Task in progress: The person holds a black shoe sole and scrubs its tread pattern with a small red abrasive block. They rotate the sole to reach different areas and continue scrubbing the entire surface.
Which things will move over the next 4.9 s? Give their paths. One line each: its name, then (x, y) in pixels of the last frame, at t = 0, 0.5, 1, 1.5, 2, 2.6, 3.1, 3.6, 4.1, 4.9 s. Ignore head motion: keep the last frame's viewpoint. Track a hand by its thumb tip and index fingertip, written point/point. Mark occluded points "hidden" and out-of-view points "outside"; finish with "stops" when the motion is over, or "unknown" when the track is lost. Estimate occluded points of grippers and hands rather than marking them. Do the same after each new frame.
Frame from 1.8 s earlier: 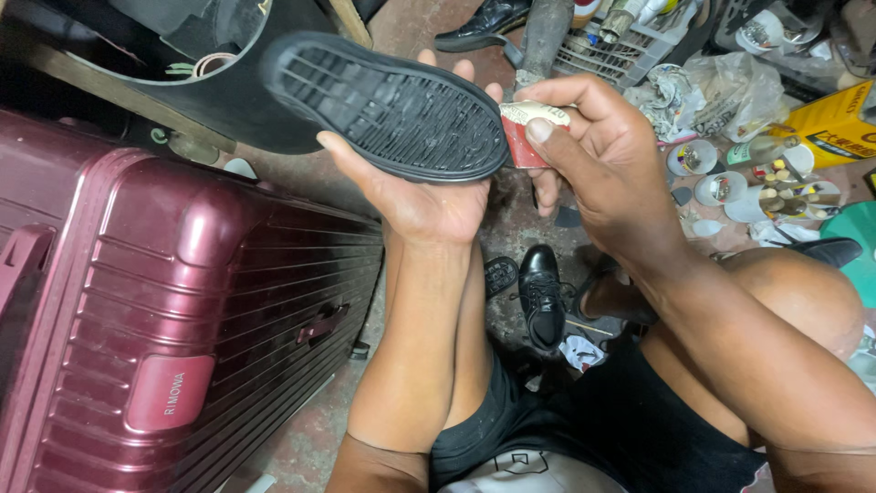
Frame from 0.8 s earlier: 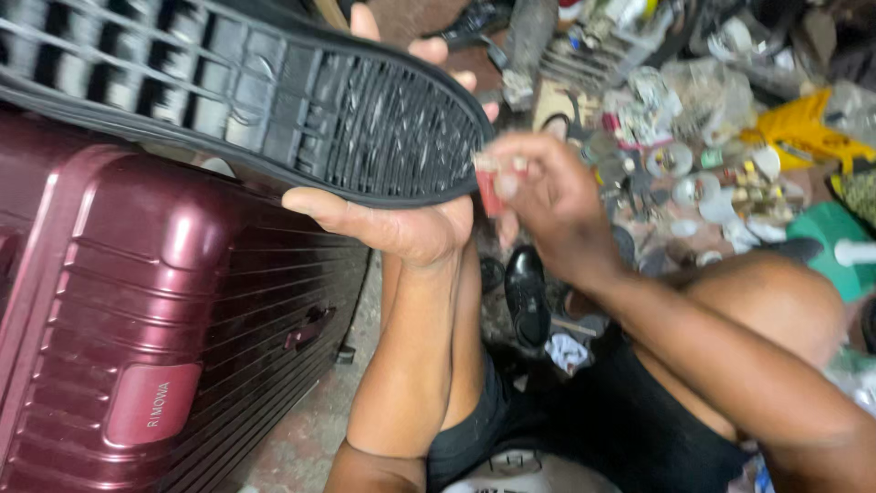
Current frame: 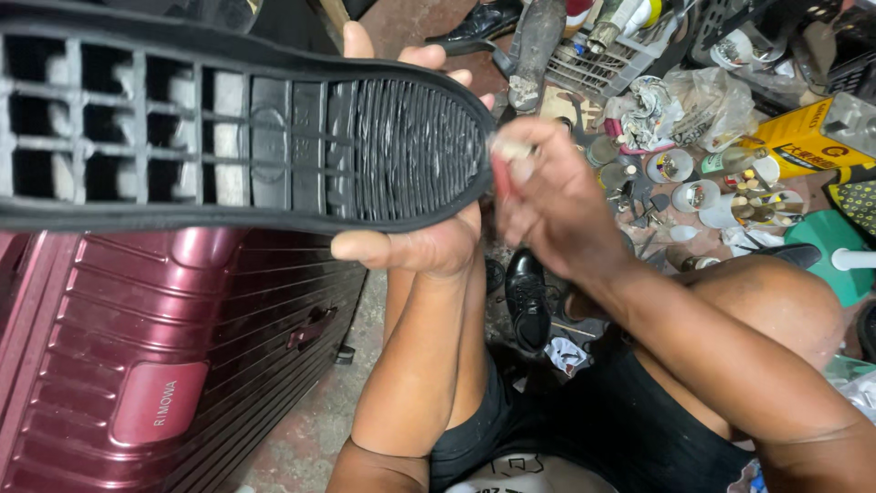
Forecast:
black rubber shoe sole: (253, 141) (244, 164) (256, 188) (245, 164) (254, 116) (253, 119) (299, 104) (387, 111) (412, 122) (426, 119)
small red abrasive block: (508, 167) (498, 193) (502, 189) (522, 134) (483, 223) (493, 174) (488, 216) (596, 107) (557, 174) (579, 167)
left hand: (331, 269)/(353, 31) (354, 290)/(345, 52) (367, 312)/(343, 43) (338, 298)/(347, 50) (285, 221)/(349, 45) (276, 215)/(347, 43) (274, 178)/(358, 44) (307, 134)/(420, 62) (334, 125)/(450, 85) (351, 123)/(462, 77)
right hand: (520, 160)/(507, 136) (519, 176)/(506, 151) (521, 163)/(508, 144) (529, 162)/(516, 139) (504, 193)/(482, 179) (502, 164)/(488, 143) (491, 216)/(474, 189) (618, 100)/(591, 82) (536, 178)/(503, 131) (555, 174)/(530, 132)

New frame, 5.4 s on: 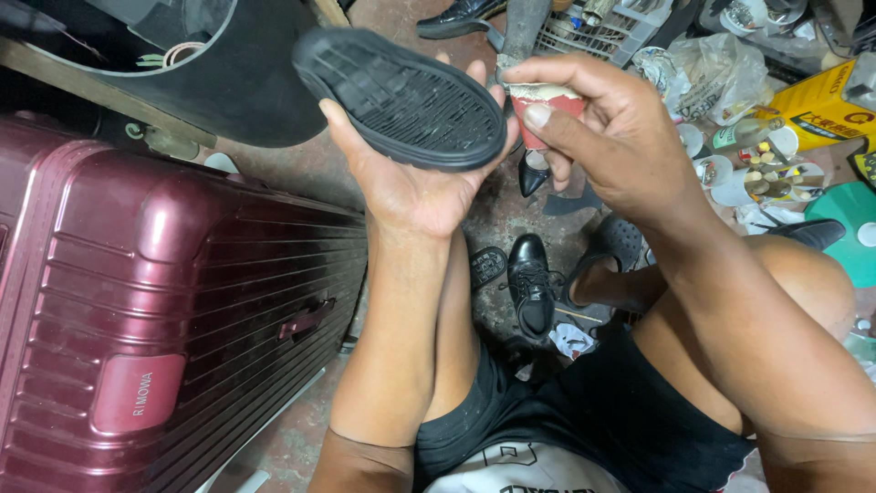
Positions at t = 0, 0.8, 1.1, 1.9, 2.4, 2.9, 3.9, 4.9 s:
black rubber shoe sole: (400, 101) (300, 54) (318, 72) (319, 85) (309, 78) (309, 84) (271, 94) (260, 110)
small red abrasive block: (545, 112) (513, 108) (507, 91) (508, 161) (507, 173) (531, 128) (508, 132) (480, 177)
left hand: (321, 110)/(441, 62) (291, 136)/(350, 31) (314, 155)/(361, 52) (325, 166)/(386, 43) (318, 166)/(384, 27) (308, 172)/(375, 28) (297, 202)/(352, 41) (293, 211)/(330, 43)
right hand: (530, 116)/(510, 80) (503, 98)/(494, 71) (500, 119)/(495, 93) (496, 142)/(492, 125) (511, 156)/(499, 138) (528, 134)/(526, 112) (501, 136)/(509, 109) (473, 163)/(474, 144)

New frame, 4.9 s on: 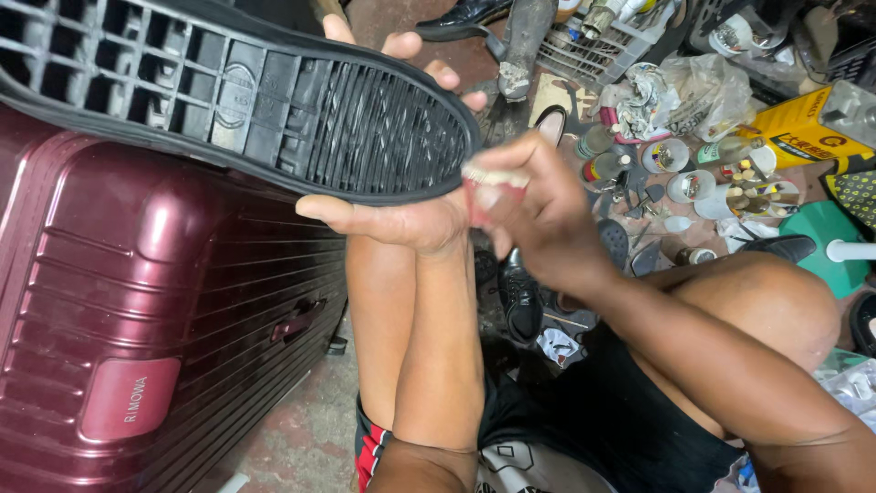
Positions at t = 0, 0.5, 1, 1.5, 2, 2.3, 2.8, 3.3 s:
black rubber shoe sole: (260, 107) (262, 95) (283, 85) (299, 93) (341, 90) (384, 95) (420, 89) (454, 96)
small red abrasive block: (493, 193) (503, 152) (497, 162) (482, 203) (553, 167) (596, 152) (564, 173) (565, 155)
left hand: (292, 222)/(341, 38) (292, 218)/(346, 43) (282, 192)/(363, 29) (282, 184)/(366, 29) (280, 161)/(381, 30) (309, 133)/(421, 51) (359, 104)/(447, 59) (385, 88)/(471, 54)
right hand: (487, 178)/(489, 158) (494, 150)/(494, 126) (488, 165)/(481, 145) (483, 182)/(473, 161) (551, 167)/(531, 149) (542, 147)/(535, 133) (521, 176)/(521, 163) (527, 158)/(538, 151)

